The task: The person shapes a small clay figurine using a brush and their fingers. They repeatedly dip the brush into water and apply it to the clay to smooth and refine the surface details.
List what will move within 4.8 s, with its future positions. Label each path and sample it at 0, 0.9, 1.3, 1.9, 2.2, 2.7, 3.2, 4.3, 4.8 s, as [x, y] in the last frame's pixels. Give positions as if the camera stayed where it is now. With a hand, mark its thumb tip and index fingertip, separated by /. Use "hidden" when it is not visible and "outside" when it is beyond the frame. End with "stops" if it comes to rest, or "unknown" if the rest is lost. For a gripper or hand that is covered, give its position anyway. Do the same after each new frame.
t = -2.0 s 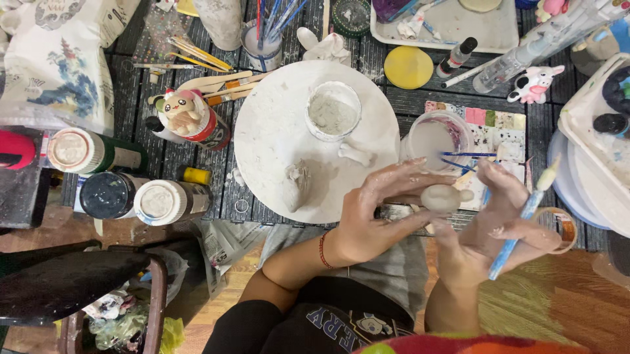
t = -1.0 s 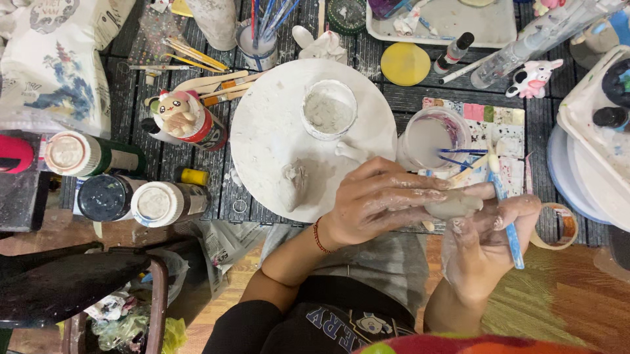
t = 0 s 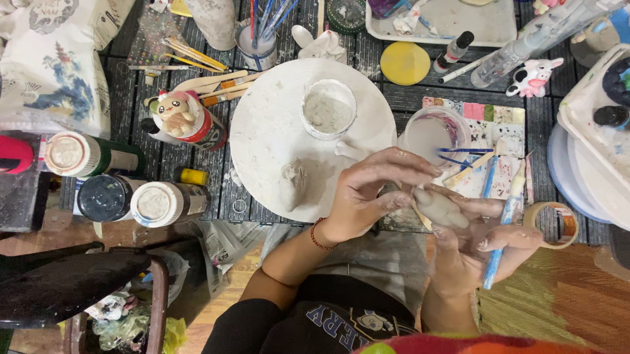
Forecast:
gray clay figurine head with round ears: [439, 208] [439, 211] [451, 204] [450, 208] [448, 220] [446, 224] [447, 226] [433, 198] [341, 135]
blue-handled paintbrush: [504, 226] [500, 230] [500, 218] [561, 253] [557, 224] [545, 219] [541, 234] [570, 199] [408, 210]
left hand: [411, 203]/[420, 184] [415, 204]/[424, 190] [436, 227]/[438, 173] [431, 227]/[439, 167] [428, 237]/[443, 169] [426, 238]/[441, 173] [429, 241]/[447, 174] [421, 226]/[432, 173] [351, 157]/[325, 112]
right hand: [445, 224]/[494, 233] [447, 229]/[490, 235] [464, 223]/[489, 224] [595, 255]/[577, 242] [548, 217]/[560, 214] [528, 215]/[555, 218] [523, 228]/[557, 226] [603, 198]/[577, 198] [406, 204]/[411, 202]

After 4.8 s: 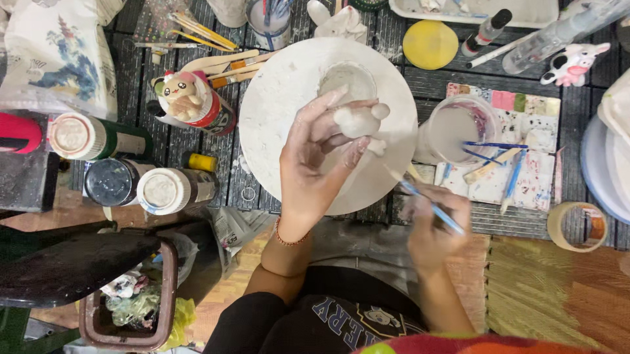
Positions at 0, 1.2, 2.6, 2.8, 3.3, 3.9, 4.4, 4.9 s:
gray clay figurine head with round ears: [359, 121] [302, 88] [408, 145] [402, 135] [396, 126] stops
blue-handled paintbrush: [425, 202] [345, 156] [408, 222] [406, 214] [459, 213] [408, 244] [399, 234] [397, 228]
left hand: [368, 146]/[342, 95] [311, 110]/[274, 67] [387, 164]/[392, 99] [380, 156]/[388, 101] [378, 148]/[382, 97] [379, 154]/[381, 96] [383, 150]/[377, 98] [385, 149]/[377, 96]
right hand: [423, 196]/[428, 194] [314, 165]/[337, 176] [369, 205]/[378, 226] [368, 211]/[380, 233] [415, 210]/[435, 225] [422, 253]/[425, 234] [399, 240]/[411, 225] [387, 236]/[399, 227]

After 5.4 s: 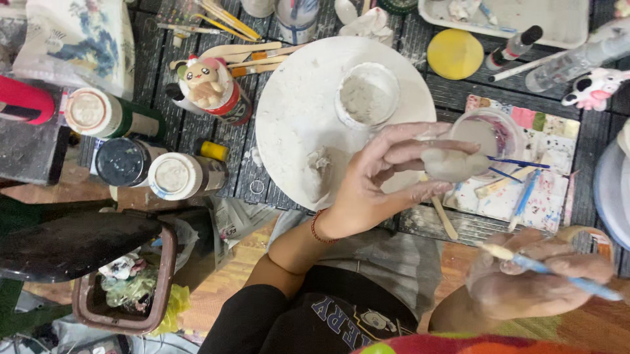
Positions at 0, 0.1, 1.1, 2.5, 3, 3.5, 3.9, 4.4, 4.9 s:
gray clay figurine head with round ears: [452, 163] [459, 177] [465, 237] [465, 238] [464, 231] [465, 229] stops
blue-handled paintbrush: [549, 271] [568, 258] [550, 204] [576, 227] [571, 233] [577, 233] [577, 249] [575, 244] [575, 232]
left hand: [437, 194]/[433, 137] [444, 206]/[446, 151] [436, 251]/[456, 203] [436, 252]/[452, 209] [438, 247]/[452, 202] [438, 246]/[452, 200] [437, 243]/[453, 200] [439, 240]/[457, 195] [439, 243]/[456, 200]
right hand: [528, 262]/[552, 252] [588, 273]/[578, 241] [579, 194]/[556, 196] [601, 207]/[594, 216] [583, 223]/[584, 225] [592, 221]/[597, 221] [585, 229]/[601, 231] [592, 235]/[609, 224] [583, 217]/[591, 222]

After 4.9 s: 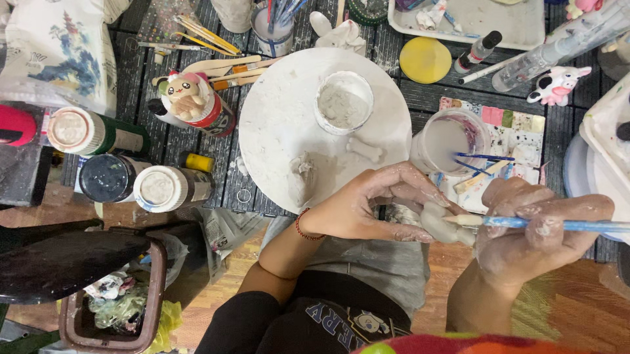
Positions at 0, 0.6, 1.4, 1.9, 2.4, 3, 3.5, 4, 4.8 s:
gray clay figurine head with round ears: [443, 224] [441, 223] [449, 209] [454, 159] [441, 148] [424, 152] [411, 158] [428, 174] [432, 179]
blue-handled paintbrush: [539, 224] [541, 225] [567, 200] [521, 186] [505, 216] [497, 212] [531, 238] [505, 202] [514, 206]
left hand: [420, 243]/[431, 201] [420, 241]/[430, 199] [425, 224]/[449, 184] [424, 175]/[430, 129] [422, 187]/[432, 131] [409, 169]/[428, 131] [419, 181]/[423, 129] [422, 190]/[434, 146] [429, 201]/[439, 149]
right hand: [544, 210]/[553, 214] [542, 210]/[549, 211] [574, 213]/[549, 202] [445, 179]/[493, 195] [417, 172]/[464, 202] [418, 176]/[466, 194] [524, 258]/[531, 225] [532, 209]/[510, 201] [548, 210]/[524, 204]

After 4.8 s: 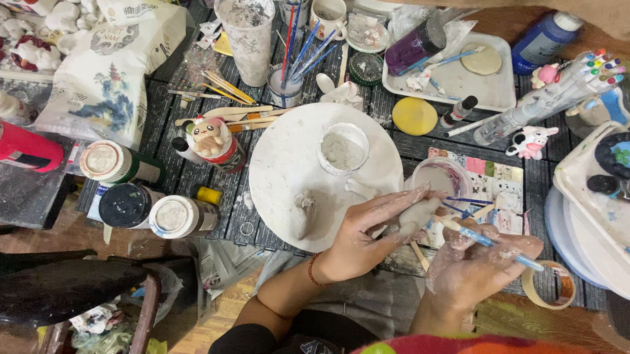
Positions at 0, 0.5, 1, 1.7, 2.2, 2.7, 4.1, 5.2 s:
blue-handled paintbrush: [489, 243] [488, 255] [485, 254] [473, 261] [472, 259] [483, 255] [483, 255] [493, 264]
right hand: [516, 245]/[498, 242] [496, 252]/[507, 253] [501, 260]/[515, 250] [477, 257]/[491, 260] [477, 254]/[488, 257] [490, 253]/[497, 253] [490, 252]/[497, 255] [494, 258]/[507, 257]

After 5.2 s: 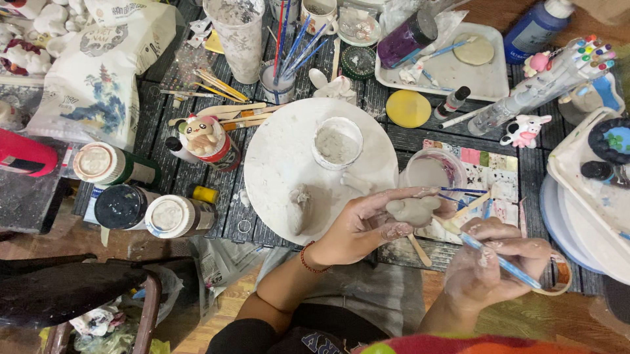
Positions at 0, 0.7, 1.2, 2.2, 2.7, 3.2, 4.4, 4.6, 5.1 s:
blue-handled paintbrush: [488, 254] [480, 251] [485, 258] [488, 255] [484, 249] [491, 245] [481, 242] [487, 242] [481, 242]
right hand: [489, 248]/[502, 247] [480, 254]/[493, 248] [489, 257]/[502, 253] [493, 247]/[504, 254] [494, 245]/[501, 250] [503, 240]/[503, 250] [495, 241]/[499, 243] [503, 238]/[504, 243] [497, 240]/[499, 244]

